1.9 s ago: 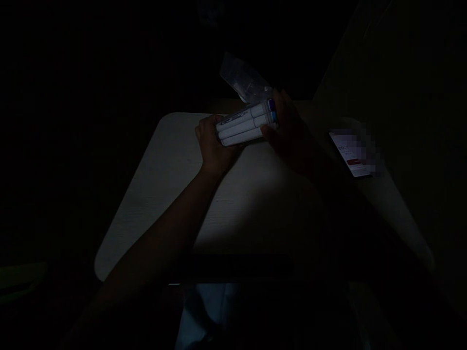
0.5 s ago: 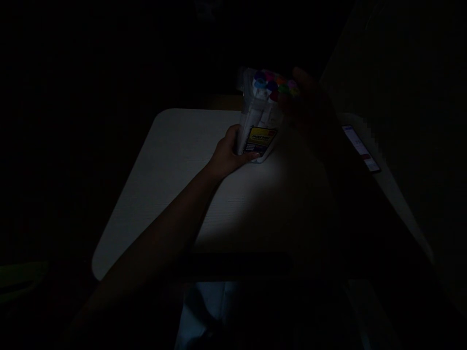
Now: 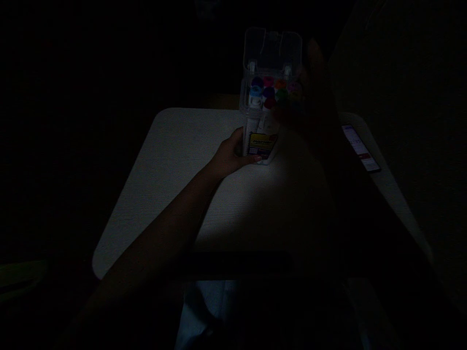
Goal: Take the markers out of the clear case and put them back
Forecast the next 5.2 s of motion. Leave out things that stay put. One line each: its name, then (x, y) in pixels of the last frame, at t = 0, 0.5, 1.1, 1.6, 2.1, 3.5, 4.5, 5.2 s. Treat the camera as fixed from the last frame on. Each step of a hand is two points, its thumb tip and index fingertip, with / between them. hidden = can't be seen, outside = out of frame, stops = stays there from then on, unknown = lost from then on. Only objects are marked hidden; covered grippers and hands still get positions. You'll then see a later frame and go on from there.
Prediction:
clear plastic marker case: (266, 119) (266, 119) (264, 109) stops
right hand: (264, 113)/(287, 44) (263, 109)/(299, 22) (263, 113)/(265, 63) (267, 105)/(250, 69) (278, 113)/(250, 75) (259, 131)/(245, 72) (259, 128)/(237, 61) (290, 115)/(271, 69)

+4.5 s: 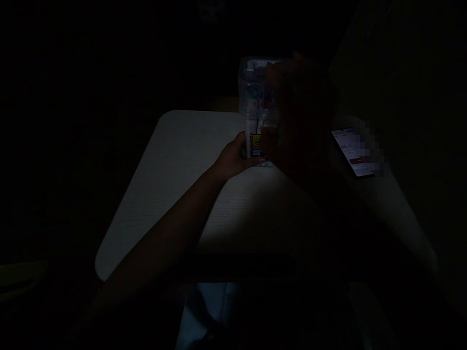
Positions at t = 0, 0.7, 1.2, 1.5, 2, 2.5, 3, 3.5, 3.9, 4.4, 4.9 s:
right hand: (263, 132)/(244, 67) (294, 118)/(276, 75) (283, 119)/(280, 74) (284, 113)/(287, 72) (283, 118)/(289, 80) (271, 118)/(257, 78) (277, 126)/(252, 82) (281, 121)/(256, 72) (270, 123)/(247, 76) stops

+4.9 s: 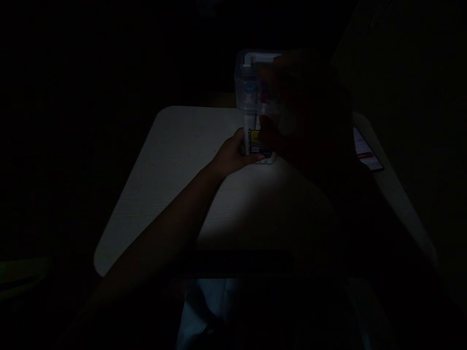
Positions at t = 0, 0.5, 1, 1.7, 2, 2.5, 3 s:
right hand: (269, 116)/(246, 69) (271, 100)/(250, 68) (269, 96)/(250, 71) (270, 96)/(250, 70) (271, 95)/(250, 72) (275, 100)/(246, 74) (272, 102)/(246, 90)

